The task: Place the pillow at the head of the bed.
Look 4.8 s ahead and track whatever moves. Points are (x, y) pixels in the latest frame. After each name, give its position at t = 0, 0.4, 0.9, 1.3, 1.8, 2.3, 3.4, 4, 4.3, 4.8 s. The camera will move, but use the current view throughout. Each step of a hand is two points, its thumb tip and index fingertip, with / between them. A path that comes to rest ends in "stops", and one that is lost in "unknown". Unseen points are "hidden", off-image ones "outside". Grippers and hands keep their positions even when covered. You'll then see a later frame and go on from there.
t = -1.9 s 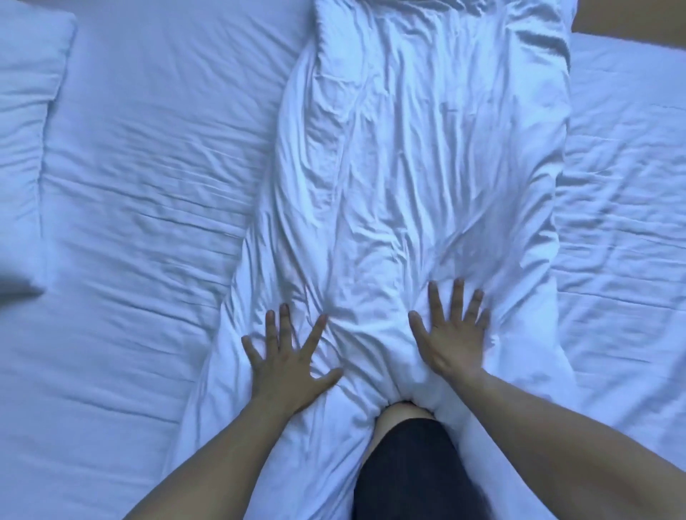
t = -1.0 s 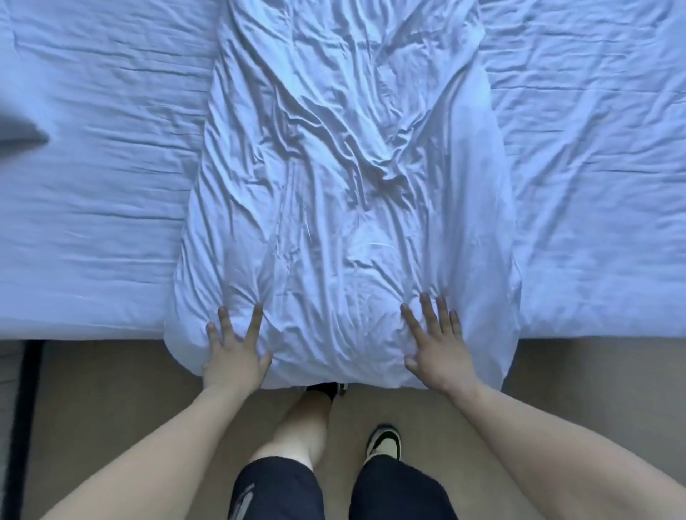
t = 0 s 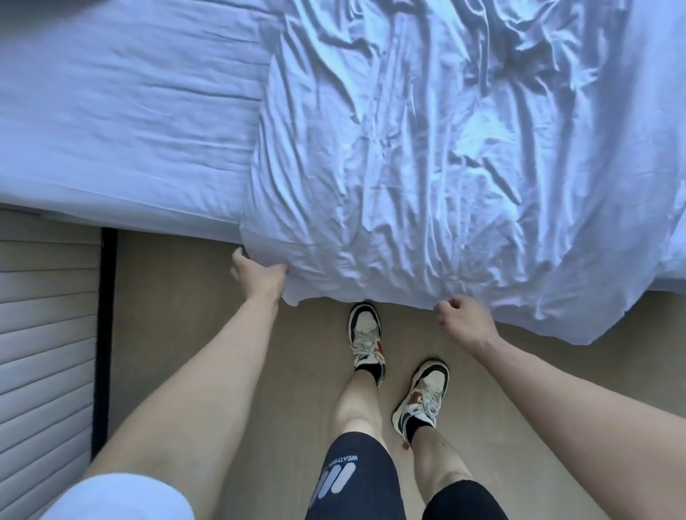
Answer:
white duvet: (466, 118) (436, 145) (449, 147) (452, 171) (450, 163) (447, 162) (657, 94) (520, 342) (518, 327) (509, 311)
left hand: (286, 267)/(245, 249) (290, 279)/(277, 263) (294, 350)/(295, 344) (281, 374)/(273, 370) (277, 426)/(330, 390) (362, 374)/(358, 363) outside outside outside outside
right hand: (434, 304)/(433, 317) (358, 290)/(361, 305) (373, 326)/(377, 341) (419, 338)/(371, 370) (400, 372)/(386, 368) (453, 355)/(424, 354) outside outside unknown

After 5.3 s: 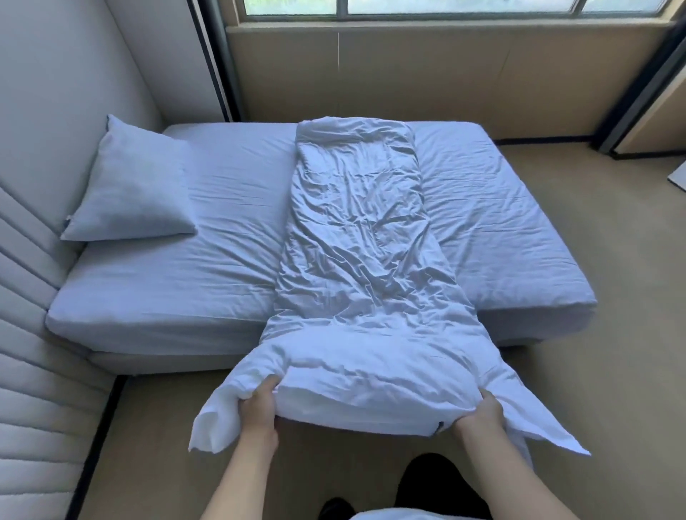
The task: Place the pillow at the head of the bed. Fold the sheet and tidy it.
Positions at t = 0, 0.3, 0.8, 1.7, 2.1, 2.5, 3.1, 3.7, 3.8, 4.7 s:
white duvet: (370, 284) (372, 228) (365, 209) (359, 229) stops
left hand: (284, 374)/(279, 372) (305, 237)/(303, 242) (312, 141)/(301, 141) (333, 210)/(316, 200) (330, 233)/(319, 223) (328, 233)/(319, 225) (351, 228)/(341, 219) (336, 262)/(326, 250) (336, 261)/(326, 249) (323, 252)/(308, 241)
right hand: (472, 388)/(475, 382) (461, 252)/(463, 264) (410, 145)/(418, 147) (402, 197)/(408, 195) (402, 227)/(407, 220) (402, 228)/(408, 223) (375, 226)/(377, 219) (370, 263)/(370, 250) (371, 261)/(371, 249) (405, 244)/(407, 235)

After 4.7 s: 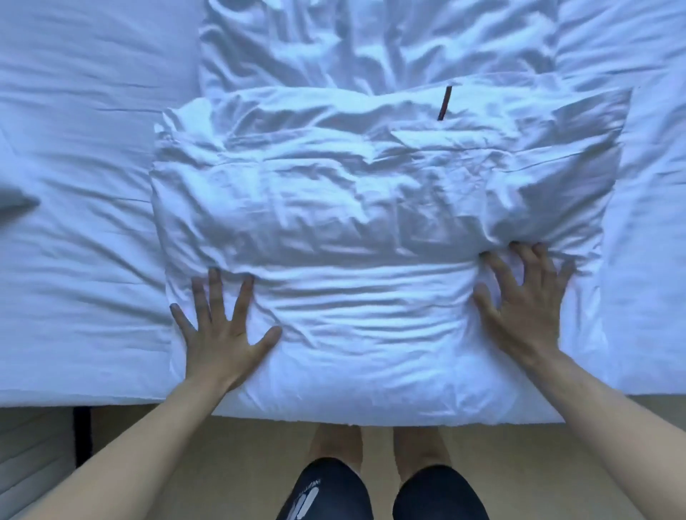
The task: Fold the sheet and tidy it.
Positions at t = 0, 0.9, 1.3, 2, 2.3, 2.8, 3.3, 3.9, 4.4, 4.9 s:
white duvet: (386, 204) (386, 204) (386, 204) (386, 204) outside outside outside (405, 27) (376, 245) outside
left hand: (279, 312)/(245, 264) (313, 192)/(288, 155) (296, 141)/(279, 110) outside outside outside outside (314, 2)/outside unknown
right hand: (480, 272)/(489, 238) (460, 171)/(478, 140) (429, 111)/(449, 83) outside outside outside outside outside unknown

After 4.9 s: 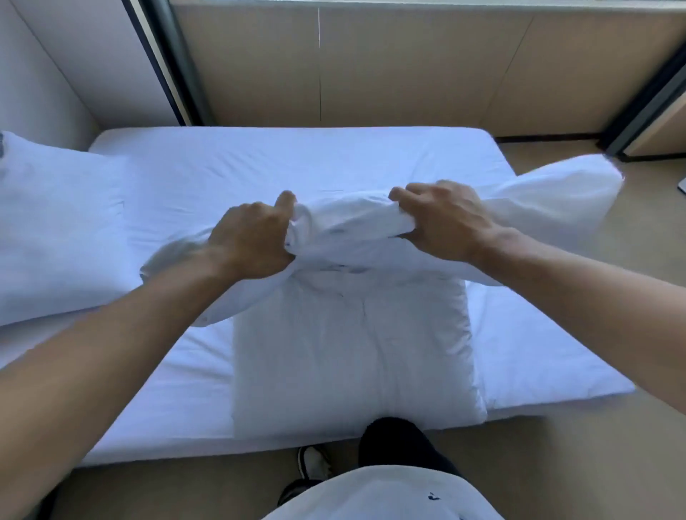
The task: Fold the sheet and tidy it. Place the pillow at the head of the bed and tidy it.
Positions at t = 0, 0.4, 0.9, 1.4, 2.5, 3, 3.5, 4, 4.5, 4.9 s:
white duvet: (359, 295) (365, 332) (368, 328) (361, 322) (399, 327) (348, 317) (347, 280) stops
left hand: (287, 246)/(284, 213) (309, 465)/(314, 461) (306, 379)/(281, 354) (272, 405)/(269, 406) (447, 246)/(442, 247) (468, 270)/(456, 260) (370, 310)/(357, 289) (275, 344)/(253, 326) (153, 370)/(119, 377) (66, 333)/(46, 338)
right hand: (398, 234)/(401, 205) (440, 441)/(422, 416) (419, 361)/(417, 351) (413, 391)/(408, 355) (473, 287)/(469, 296) (474, 297)/(479, 314) (428, 310)/(432, 291) (327, 318)/(330, 293) (229, 320)/(227, 293) (146, 303)/(154, 279)

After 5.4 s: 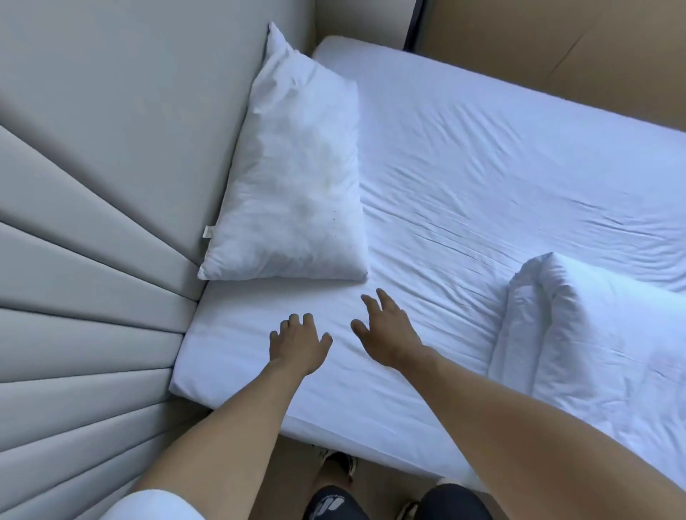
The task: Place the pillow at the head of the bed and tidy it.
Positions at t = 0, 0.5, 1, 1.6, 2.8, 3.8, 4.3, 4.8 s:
white pillow: (295, 177) (295, 177) (295, 177) (302, 192) (490, 187) (448, 179) stops
left hand: (324, 330)/(306, 318) (259, 284)/(246, 275) (278, 161)/(237, 174) (304, 173)/(253, 178) (473, 117)/(479, 95) outside/(649, 402) outside/(646, 429) (659, 480)/(608, 428)
right hand: (357, 317)/(368, 291) (349, 268)/(362, 252) (328, 166)/(349, 167) (332, 164)/(349, 175) (529, 180)/(529, 189) outside outside outside

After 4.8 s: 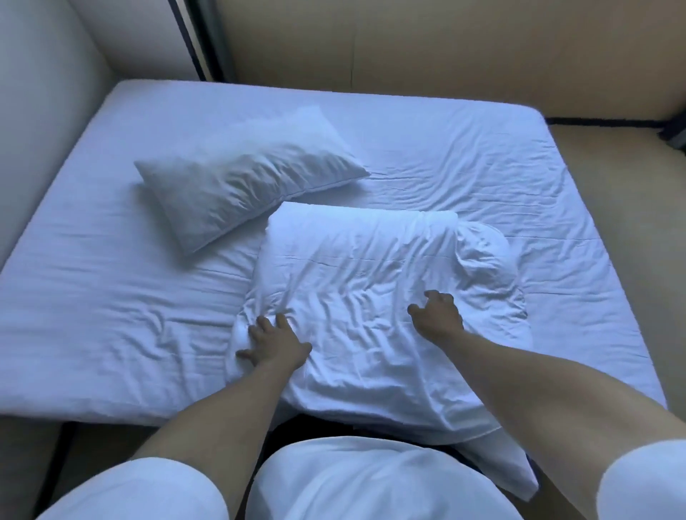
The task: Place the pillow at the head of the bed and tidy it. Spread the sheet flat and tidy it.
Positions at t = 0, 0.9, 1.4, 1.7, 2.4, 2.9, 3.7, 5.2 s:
white duvet: (381, 316) (388, 301) (380, 310) (389, 313) (210, 343) (58, 291) outside (66, 180)
left hand: (309, 342)/(275, 314) (343, 351)/(347, 414) (344, 365)/(345, 390) (345, 368)/(347, 390) (31, 421)/(47, 440) outside outside (44, 224)/(38, 217)
right hand: (413, 306)/(428, 294) (362, 232)/(384, 217) (359, 242)/(375, 237) (366, 232)/(377, 235) (255, 204)/(276, 223) (132, 161)/(156, 180) (56, 88)/(74, 115) (107, 230)/(124, 220)

